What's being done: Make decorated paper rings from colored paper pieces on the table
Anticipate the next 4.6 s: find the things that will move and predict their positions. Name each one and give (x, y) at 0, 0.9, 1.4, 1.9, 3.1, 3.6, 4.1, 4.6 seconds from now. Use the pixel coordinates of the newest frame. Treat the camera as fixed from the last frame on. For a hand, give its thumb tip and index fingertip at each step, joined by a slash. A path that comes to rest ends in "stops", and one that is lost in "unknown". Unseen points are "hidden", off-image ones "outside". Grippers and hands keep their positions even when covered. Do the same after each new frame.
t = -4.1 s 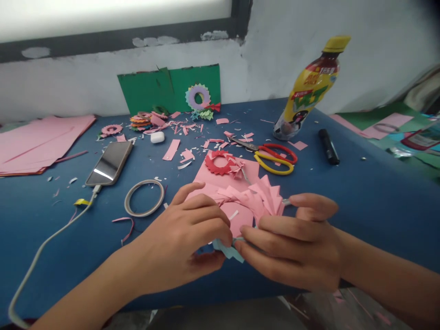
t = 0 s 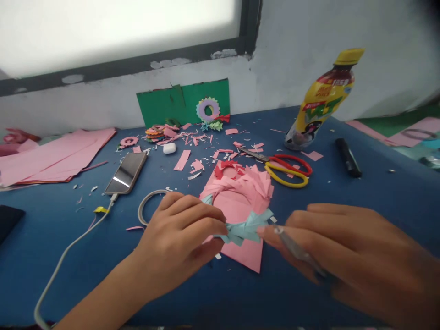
pink and light-blue folded paper ring: (235, 205) (233, 220) (233, 221) (238, 217) (241, 223) (242, 221) (240, 222) (241, 251)
clear pen with blue cap: hidden (270, 272) (268, 264) (287, 255) (277, 271) hidden hidden (277, 216)
left hand: (223, 232)/(226, 237) (230, 249)/(233, 249) (227, 247)/(232, 247) (228, 243)/(232, 249) (231, 245)/(237, 249) (233, 246)/(236, 249) (232, 246)/(235, 247) (227, 221)/(233, 210)
right hand: (279, 253)/(261, 246) (272, 260)/(251, 259) (267, 256)/(246, 250) (270, 250)/(255, 249) (271, 255)/(246, 251) (284, 256)/(254, 252) (273, 253)/(249, 247) (243, 228)/(242, 228)

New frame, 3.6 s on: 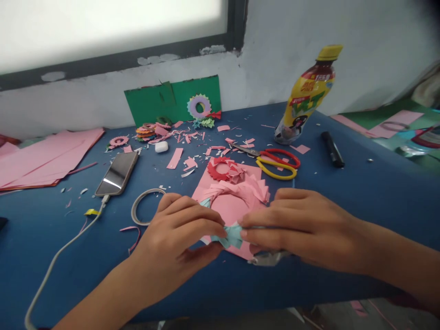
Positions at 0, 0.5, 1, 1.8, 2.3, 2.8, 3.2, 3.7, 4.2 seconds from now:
pink and light-blue folded paper ring: (232, 213) (230, 214) (233, 241) (236, 237) stops
clear pen with blue cap: (271, 258) (273, 266) (253, 197) (249, 189) (250, 189) (251, 189) (253, 193) (262, 185) (266, 189)
left hand: (224, 237)/(227, 239) (224, 237)/(226, 237) (219, 214)/(224, 203) (221, 208)/(224, 200) (225, 211)/(225, 198) (223, 213)/(223, 199) (227, 214)/(227, 199) (224, 214)/(225, 199) (224, 217)/(226, 204)
right hand: (270, 241)/(244, 240) (261, 240)/(239, 236) (234, 219)/(234, 220) (232, 213)/(231, 214) (231, 210)/(235, 214) (231, 213)/(232, 213) (230, 218)/(230, 214) (236, 209)/(237, 211) (238, 212)/(234, 214)

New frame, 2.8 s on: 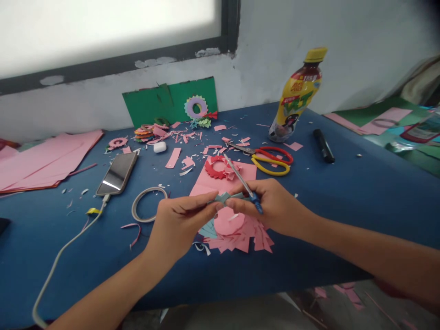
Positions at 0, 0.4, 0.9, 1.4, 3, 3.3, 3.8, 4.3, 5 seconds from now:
pink and light-blue folded paper ring: (232, 225) (233, 227) (232, 224) (231, 224) (223, 201) (222, 202) (227, 202) (222, 196) (223, 195)
clear pen with blue cap: (244, 183) (246, 187) (253, 178) (256, 182) (255, 242) (253, 236) (254, 232) (254, 233) (245, 235)
left hand: (218, 206)/(218, 194) (221, 207)/(221, 193) (219, 206)/(219, 193) (219, 209)/(220, 197) (201, 224)/(209, 228) (200, 222)/(210, 232) (203, 230)/(211, 237) (195, 222)/(209, 219) (194, 223)/(210, 221)
right hand: (225, 206)/(227, 206) (225, 210)/(225, 207) (230, 201)/(231, 204) (231, 203)/(228, 206) (290, 270)/(274, 268) (285, 264)/(266, 272) (281, 243)/(268, 255) (282, 257)/(270, 266) (272, 257)/(252, 262)

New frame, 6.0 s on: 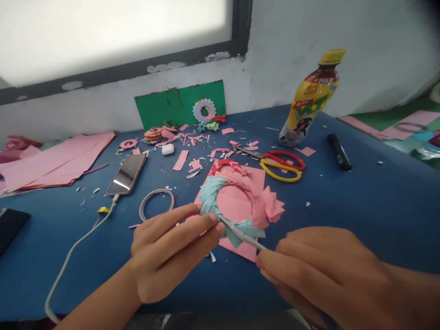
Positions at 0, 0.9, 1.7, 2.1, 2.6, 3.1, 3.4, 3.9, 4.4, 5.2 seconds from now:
pink and light-blue folded paper ring: (237, 205) (243, 217) (243, 221) (236, 226) (243, 239) (242, 229) (242, 233) (240, 237) (243, 242) (247, 248)
clear pen with blue cap: (254, 243) (257, 224) (257, 221) (254, 225) (262, 205) (255, 209) (260, 234) (264, 221) (259, 194) (257, 197)
left hand: (206, 234)/(221, 231) (208, 242)/(226, 236) (221, 246)/(236, 245) unknown
right hand: (283, 272)/(257, 270) (263, 272)/(253, 246) (263, 248)/(248, 237) (263, 243)/(241, 236) (247, 210)/(242, 223) (252, 235)/(242, 227) (263, 262)/(249, 250) (287, 286)/(262, 254) (257, 204)/(243, 198) (245, 216)/(259, 202)

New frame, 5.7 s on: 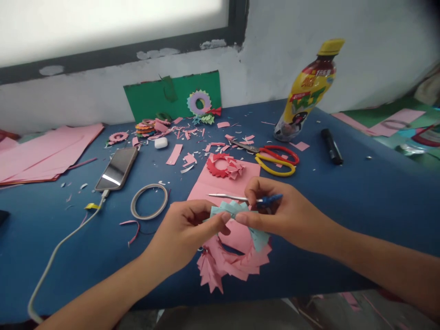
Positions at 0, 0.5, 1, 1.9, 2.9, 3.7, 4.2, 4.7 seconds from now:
pink and light-blue folded paper ring: (235, 242) (235, 247) (238, 253) (240, 203) (227, 175) (244, 175) (224, 196) (224, 191)
clear pen with blue cap: (246, 200) (245, 204) (243, 212) (258, 171) (277, 177) (290, 180) (271, 191) (271, 188)
left hand: (231, 214)/(226, 233) (234, 219)/(231, 240) (240, 227)/(224, 250) (219, 212)/(221, 205) (209, 195)/(209, 192) (221, 209)/(222, 204) (232, 215)/(224, 214) (231, 214)/(223, 213)
right hand: (236, 221)/(252, 207) (236, 226)/(252, 212) (235, 231)/(252, 222) (246, 186)/(273, 182) (256, 194)/(266, 170) (251, 194)/(260, 175) (242, 215)/(235, 178) (240, 203)/(241, 174)

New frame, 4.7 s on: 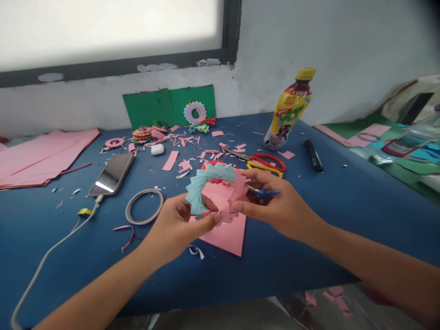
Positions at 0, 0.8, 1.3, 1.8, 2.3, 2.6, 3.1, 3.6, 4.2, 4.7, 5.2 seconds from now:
pink and light-blue folded paper ring: (217, 194) (230, 253) (234, 248) (233, 248) (233, 247) (231, 246) (231, 223) (227, 215) (229, 223) (228, 220) (226, 214)
clear pen with blue cap: (258, 192) (242, 186) (243, 205) (242, 206) (243, 206) (243, 205) (256, 191) (254, 193) (245, 197) (242, 185) (255, 186)
left hand: (223, 215)/(216, 216) (202, 236)/(224, 247) (214, 241)/(222, 244) (217, 235)/(222, 244) (217, 235)/(223, 241) (215, 239)/(222, 245) (194, 221)/(224, 199) (210, 209)/(212, 201) (220, 212)/(220, 201) (217, 210)/(219, 203) (216, 206)/(214, 197)
right hand: (231, 206)/(232, 179) (246, 195)/(236, 187) (230, 223)/(234, 213) (236, 221)/(232, 213) (235, 216)/(232, 215) (231, 220)/(235, 212) (239, 204)/(253, 198) (236, 206)/(249, 202) (231, 206)/(247, 205) (233, 200)/(255, 199) (235, 192)/(255, 190)

